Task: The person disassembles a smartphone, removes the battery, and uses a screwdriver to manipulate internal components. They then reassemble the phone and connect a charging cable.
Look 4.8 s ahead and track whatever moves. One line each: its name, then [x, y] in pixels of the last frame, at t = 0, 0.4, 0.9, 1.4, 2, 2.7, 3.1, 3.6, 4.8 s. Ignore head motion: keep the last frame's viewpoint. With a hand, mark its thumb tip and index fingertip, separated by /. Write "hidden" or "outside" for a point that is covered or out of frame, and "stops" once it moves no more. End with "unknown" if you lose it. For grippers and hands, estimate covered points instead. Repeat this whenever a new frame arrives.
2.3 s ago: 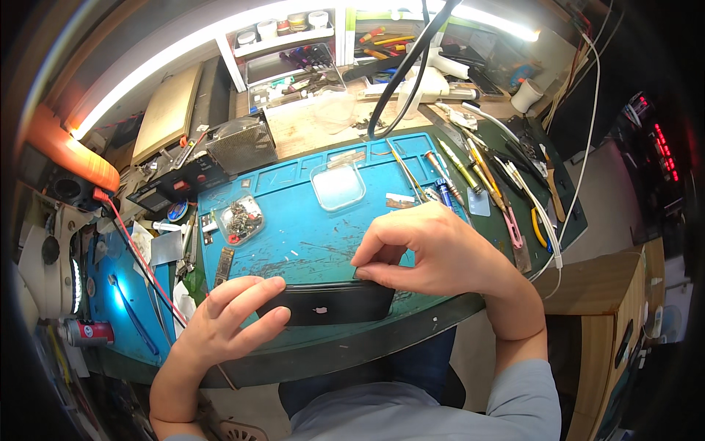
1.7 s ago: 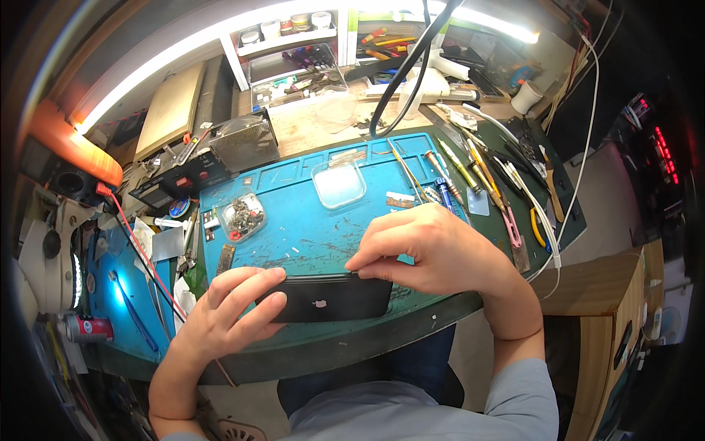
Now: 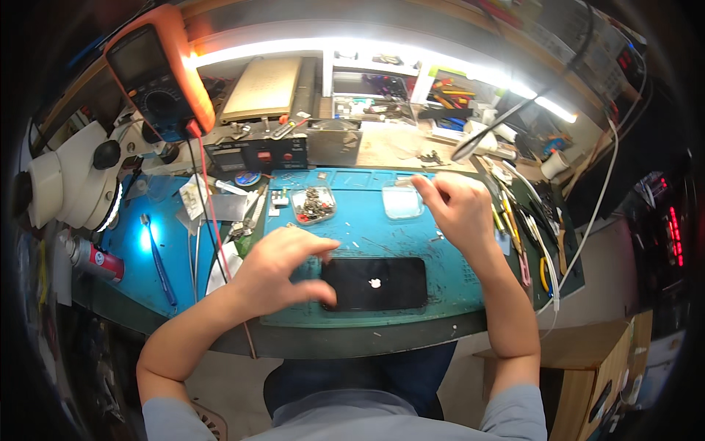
left hand: [323, 296]/[336, 242] [206, 182]/[214, 199] [170, 176]/[190, 230] [258, 210]/[256, 202] [266, 221]/[262, 215] [300, 249]/[295, 233] [327, 367]/[321, 347] [346, 391]/[347, 367] [241, 224]/[270, 219]
right hand: [412, 184]/[433, 201] [413, 204]/[429, 218] [426, 195]/[440, 211] [431, 193]/[445, 209] [425, 193]/[440, 209] [362, 267]/[359, 251] [345, 375]/[348, 371] [448, 333]/[449, 336] [427, 315]/[440, 302]

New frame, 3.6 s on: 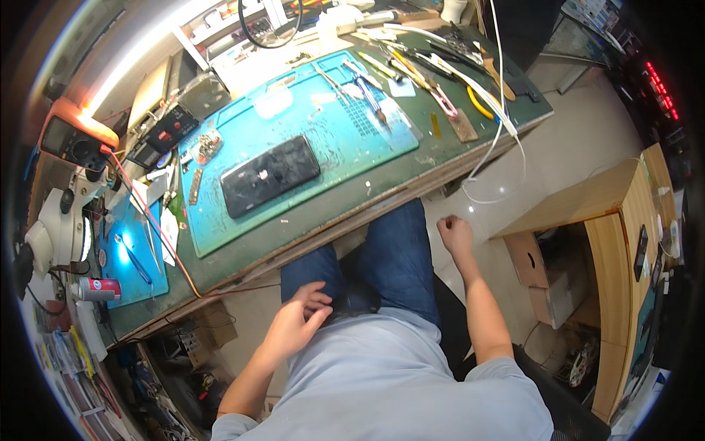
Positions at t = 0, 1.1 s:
left hand: [327, 310]/[321, 285] [148, 185]/[177, 174]
right hand: [436, 221]/[440, 224] [409, 211]/[418, 194]

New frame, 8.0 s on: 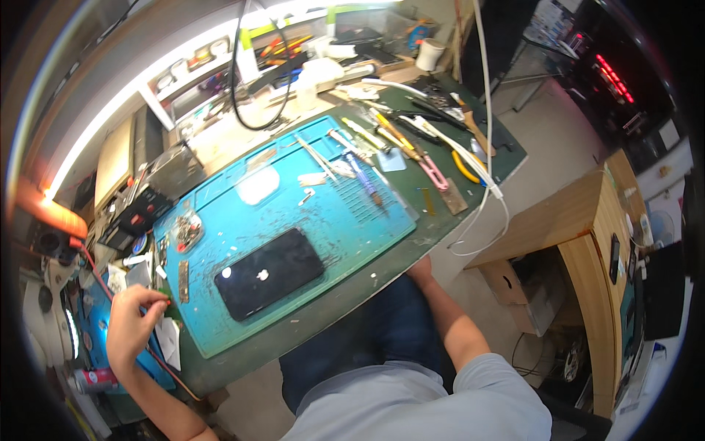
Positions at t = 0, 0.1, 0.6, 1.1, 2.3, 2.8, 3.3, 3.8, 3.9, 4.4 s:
white charging cable: [498, 195] [498, 195] [470, 202] [475, 180] [445, 231] [450, 228] [452, 242] [459, 260] [463, 261] [467, 266]
left hand: [158, 306]/[159, 301] [159, 300]/[160, 298] [127, 255]/[122, 226] [134, 255]/[127, 225] [236, 316]/[214, 248] [237, 318]/[216, 250] [235, 308]/[205, 243] [198, 272]/[204, 251] [197, 273]/[201, 250] [243, 306]/[212, 250]
right hand: [396, 257]/[400, 246] [396, 267]/[400, 253] [445, 144]/[447, 130] [465, 153]/[446, 149] [332, 242]/[333, 238] [331, 241]/[328, 240] [326, 235]/[315, 220] [339, 246]/[329, 242] [336, 249]/[329, 245] [355, 241]/[343, 229]

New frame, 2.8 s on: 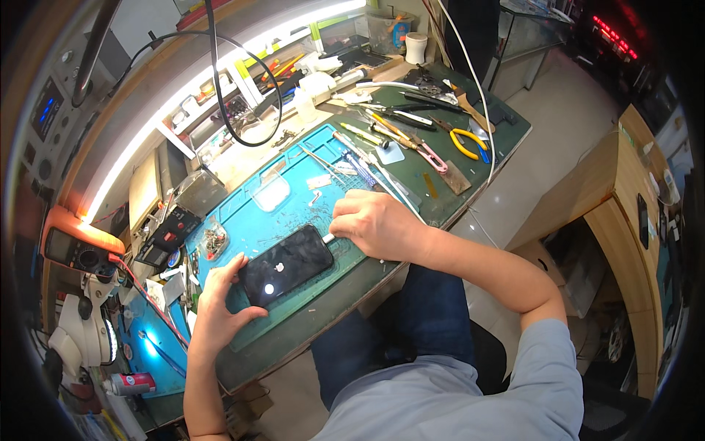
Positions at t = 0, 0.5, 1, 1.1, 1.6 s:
white charging cable: [470, 212] [473, 224] [483, 242] [487, 242] [492, 247]
left hand: [266, 315]/[241, 253] [263, 306]/[231, 248] [228, 276]/[232, 256] [227, 277]/[230, 256] [269, 302]/[238, 253]
right hand: [344, 234]/[341, 233] [336, 227]/[323, 214] [350, 236]/[340, 234] [348, 240]/[341, 237] [364, 229]/[350, 219]

